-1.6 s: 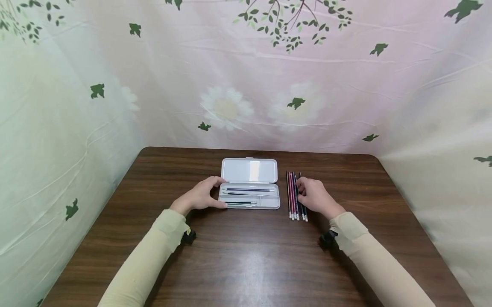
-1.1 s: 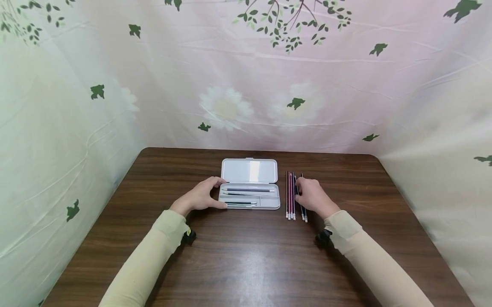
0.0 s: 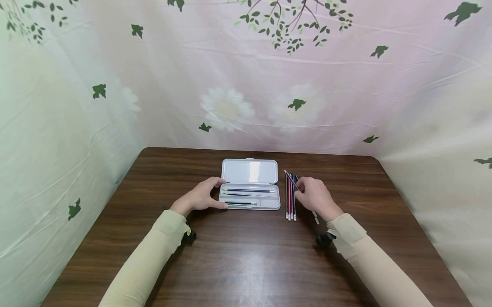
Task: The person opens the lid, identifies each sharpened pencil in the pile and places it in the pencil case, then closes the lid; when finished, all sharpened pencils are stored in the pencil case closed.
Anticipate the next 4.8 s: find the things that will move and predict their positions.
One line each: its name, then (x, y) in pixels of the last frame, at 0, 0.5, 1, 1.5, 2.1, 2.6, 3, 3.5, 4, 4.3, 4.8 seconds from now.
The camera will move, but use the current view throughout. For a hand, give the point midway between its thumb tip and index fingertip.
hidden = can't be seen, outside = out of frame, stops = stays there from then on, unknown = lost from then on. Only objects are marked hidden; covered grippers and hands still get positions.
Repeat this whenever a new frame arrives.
dark blue pencil: (300, 192) (286, 188) (268, 188) (249, 191) stops
right hand: (303, 191) (288, 189) (271, 188) (258, 190) (265, 190) (283, 187) (293, 189) (296, 192) stops

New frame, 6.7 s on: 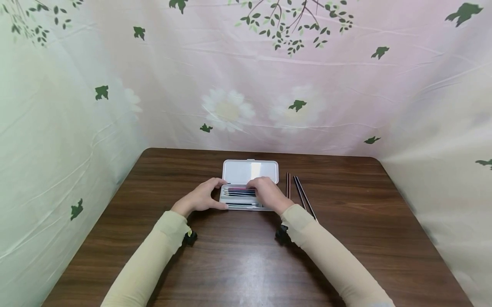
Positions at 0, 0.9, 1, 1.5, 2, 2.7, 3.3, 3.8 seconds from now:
right hand: (255, 189) (282, 182) (282, 182) (283, 181) (284, 176) (284, 177) (280, 192) (275, 197)

